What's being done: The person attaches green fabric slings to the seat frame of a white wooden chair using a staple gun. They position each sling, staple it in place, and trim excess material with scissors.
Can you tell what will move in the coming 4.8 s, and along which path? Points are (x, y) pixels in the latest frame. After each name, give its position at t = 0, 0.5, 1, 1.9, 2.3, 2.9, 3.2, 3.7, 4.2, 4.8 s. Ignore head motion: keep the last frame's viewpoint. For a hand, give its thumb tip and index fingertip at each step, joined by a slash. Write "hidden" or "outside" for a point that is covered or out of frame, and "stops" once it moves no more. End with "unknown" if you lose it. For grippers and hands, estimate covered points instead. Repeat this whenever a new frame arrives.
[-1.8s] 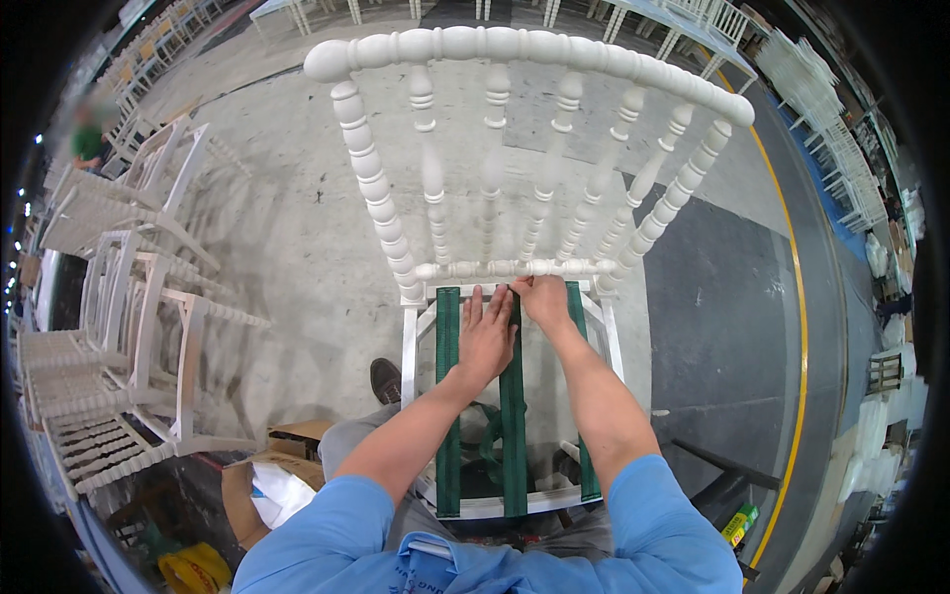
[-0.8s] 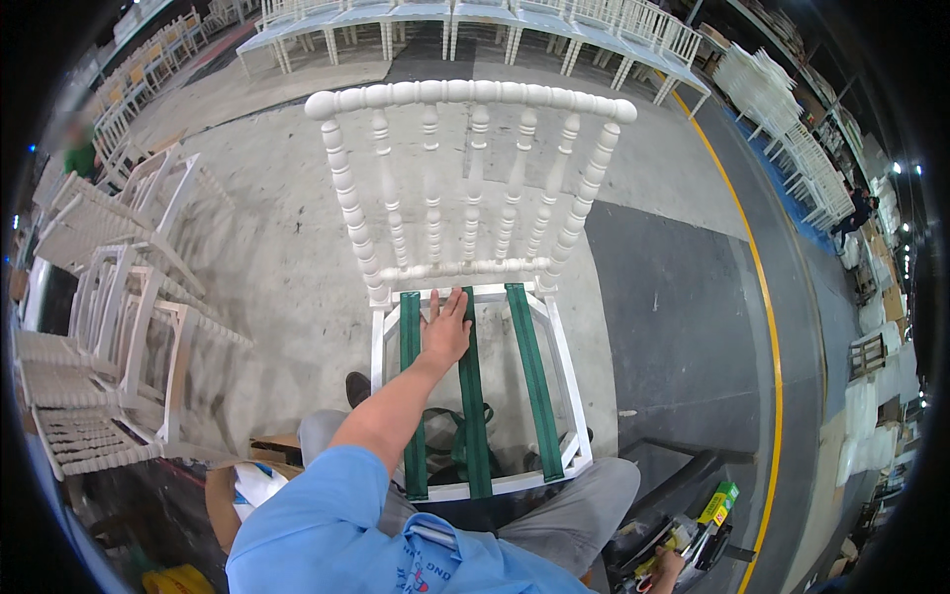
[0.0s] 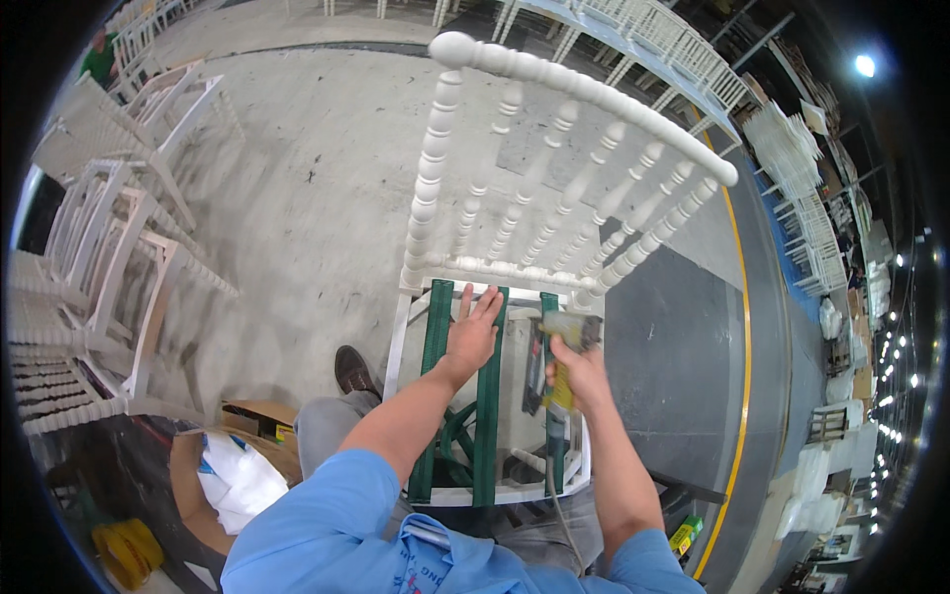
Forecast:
yellow pneumatic staple gun: (561, 361) (526, 327) (526, 328) (516, 326) (520, 327) (677, 442) (690, 541) (631, 565) stops
green fabric sling: (488, 395) (490, 396) (488, 394) (493, 394) (495, 395) (508, 390) (486, 387) (495, 376) (494, 365) (500, 377)
left hand: (496, 328)/(502, 294) (497, 331)/(504, 297) (498, 322)/(493, 300) (497, 325)/(492, 329) (499, 323)/(495, 327) (508, 386)/(517, 393) (483, 469)/(493, 480) (478, 453)/(490, 459) (484, 443)/(495, 447) (490, 478)/(500, 485)
right hand: (554, 338)/(555, 341) (517, 303)/(515, 314) (517, 308)/(517, 315) (502, 303)/(506, 317) (507, 308)/(511, 322) (681, 408)/(673, 408) (706, 520)/(696, 522) (677, 555)/(675, 557) unknown

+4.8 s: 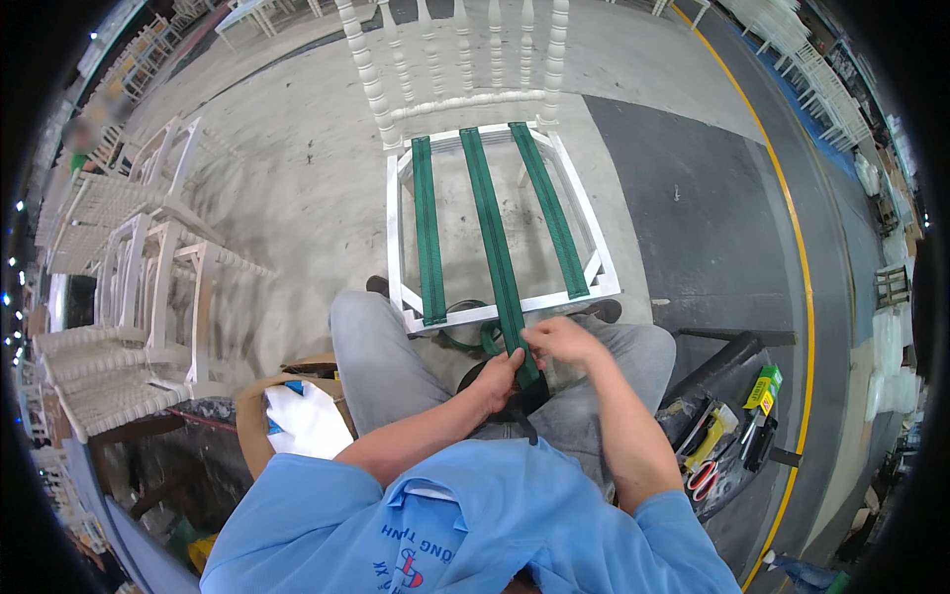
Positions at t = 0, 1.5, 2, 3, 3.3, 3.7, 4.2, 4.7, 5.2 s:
yellow pneumatic staple gun: (708, 435) (708, 435) (708, 435) (708, 435) (708, 435) (708, 435) (702, 442) (680, 356) (561, 319)
green fabric sling: (493, 235) (489, 225) (485, 238) (478, 237) (470, 244) (475, 224) (485, 216) (494, 215) (500, 213)
left hand: (521, 347)/(535, 353) (514, 326)/(486, 317) (514, 332)/(488, 322) (500, 326)/(492, 335) (490, 326)/(495, 334) (492, 308)/(494, 312) (502, 298)/(507, 307) (506, 299)/(515, 307) (511, 300)/(514, 313)
right hand: (525, 330)/(530, 345) (515, 285)/(499, 289) (512, 314)/(499, 317) (487, 243)/(471, 240) (478, 256)/(459, 260) (506, 342)/(511, 352) (696, 438)/(701, 440) (663, 340)/(667, 336) (534, 305)/(546, 309)

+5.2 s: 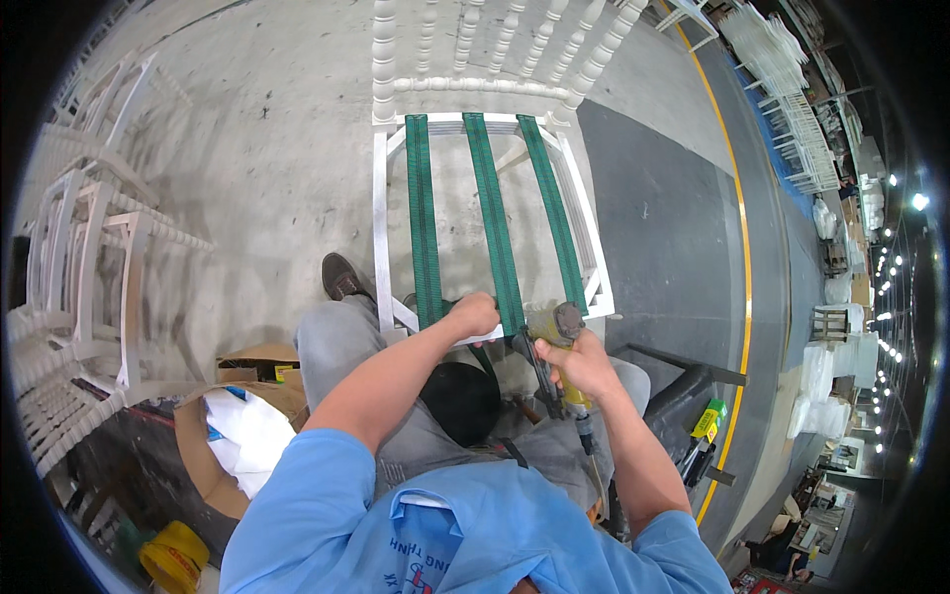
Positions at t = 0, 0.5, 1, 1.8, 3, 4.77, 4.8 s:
yellow pneumatic staple gun: (558, 356) (547, 353) (616, 376) (584, 374) (612, 364) (678, 463) (678, 463)
green fabric sling: (494, 220) (492, 216) (503, 226) (499, 225) (478, 213) (481, 249) (486, 250)
left hand: (494, 317)/(494, 331) (495, 317)/(493, 332) (498, 311)/(494, 314) (511, 321)/(515, 328) (498, 308)/(497, 305) (462, 345)/(466, 355) (469, 351)/(472, 361)
right hand: (535, 341)/(541, 341) (524, 345)/(532, 346) (601, 354)/(598, 356) (570, 353)/(567, 358) (616, 337)/(611, 335) (639, 430)/(656, 410) (622, 420)/(640, 397)

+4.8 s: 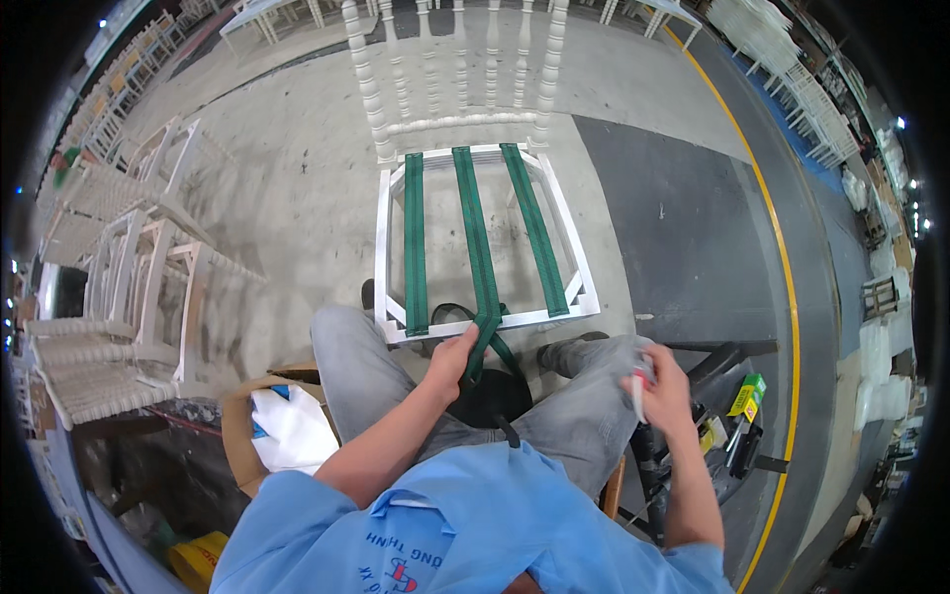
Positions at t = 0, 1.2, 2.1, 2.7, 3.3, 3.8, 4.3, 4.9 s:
red-and-white handled scissors: (638, 391) (719, 355) hidden hidden hidden hidden (717, 470) (717, 470)
green fabric sling: (477, 232) (496, 222) stops
green fabric sling: hidden (471, 312) (473, 214) (465, 303) (493, 313) (474, 328) (461, 330) (466, 332)
left hand: (478, 328)/(483, 339) (466, 312)/(468, 311) (449, 200)/(470, 189) (437, 305)/(440, 307) (502, 339)/(496, 328) (445, 315)/(453, 313) (448, 316)/(437, 296) (464, 328)/(444, 295)
right hand: (637, 387)/(653, 361) (674, 352)/(696, 350) (474, 363)/(466, 353) (496, 351)/(486, 331) (498, 307)/(488, 297) (473, 344)/(469, 336) (475, 332)/(476, 308) (484, 322)/(482, 309)

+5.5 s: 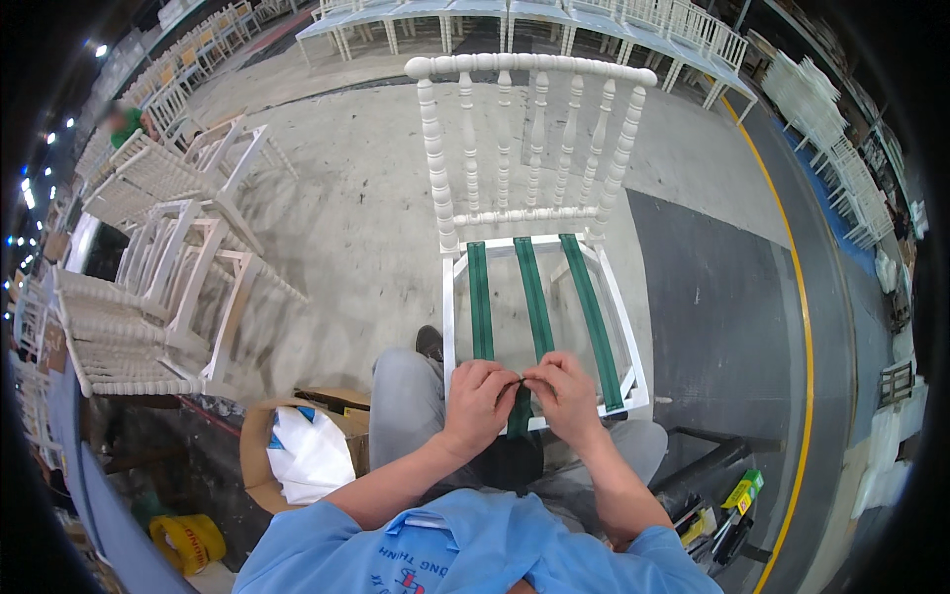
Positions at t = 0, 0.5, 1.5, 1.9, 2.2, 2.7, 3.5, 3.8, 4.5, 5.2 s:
yellow pneumatic staple gun: (696, 526) hidden hidden (685, 541) (689, 525) (572, 248) (494, 244) (497, 245) (494, 249) (506, 252)
green fabric sling: (521, 404) (529, 336) (512, 344) (531, 345) (518, 339) stops
left hand: (513, 385)/(511, 375) (500, 301)/(496, 287) (502, 275)/(497, 247) (511, 272)/(505, 244) (506, 269)/(501, 244) (509, 273)/(505, 246) (505, 271)/(505, 249) (503, 277)/(493, 268) stops
right hand: (534, 379)/(533, 372) (517, 256)/(518, 256) (693, 406)/(692, 407) (687, 528)/(671, 542) (707, 518)/(716, 522) (606, 268)/(612, 271) (510, 247)/(515, 253) (512, 248)/(516, 255) (500, 248)/(504, 260) (509, 248)/(515, 255)

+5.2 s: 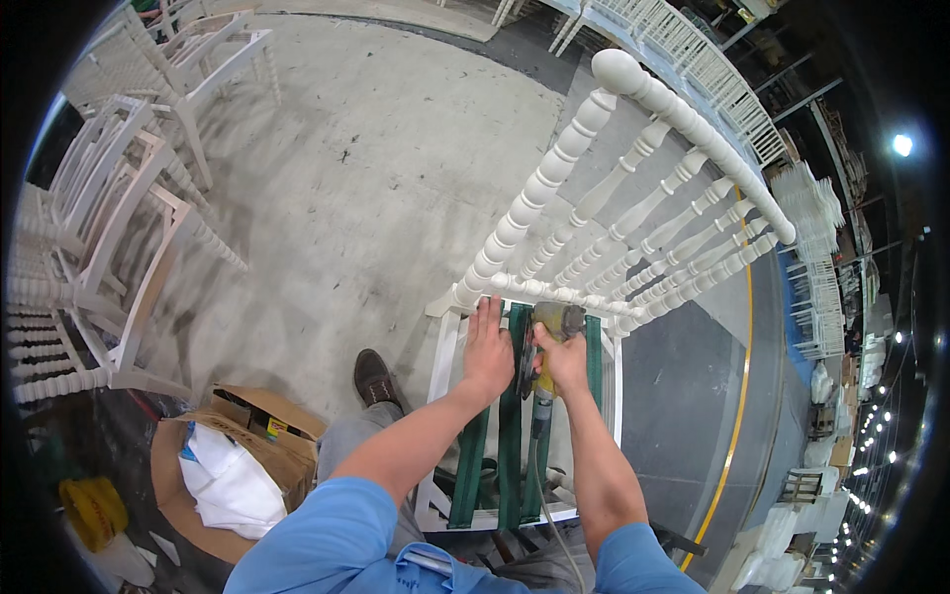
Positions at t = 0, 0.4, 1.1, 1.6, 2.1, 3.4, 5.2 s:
yellow pneumatic staple gun: (548, 347) (598, 403) outside outside stops
green fabric sling: (511, 419) (516, 425) (510, 426) (515, 413) (513, 406) (517, 381) (483, 382)
left hand: (509, 342)/(500, 336) (529, 342)/(520, 334) (492, 498)/(500, 506) (503, 485)/(512, 491) (494, 513)/(497, 524) (516, 497)/(543, 473) (478, 462)/(484, 466)
right hand: (537, 322)/(537, 330) (608, 373)/(600, 379) (648, 589)/(634, 586) (657, 590)/(655, 587) (485, 493)/(480, 500) (492, 449)/(469, 443) (479, 450)/(463, 454)

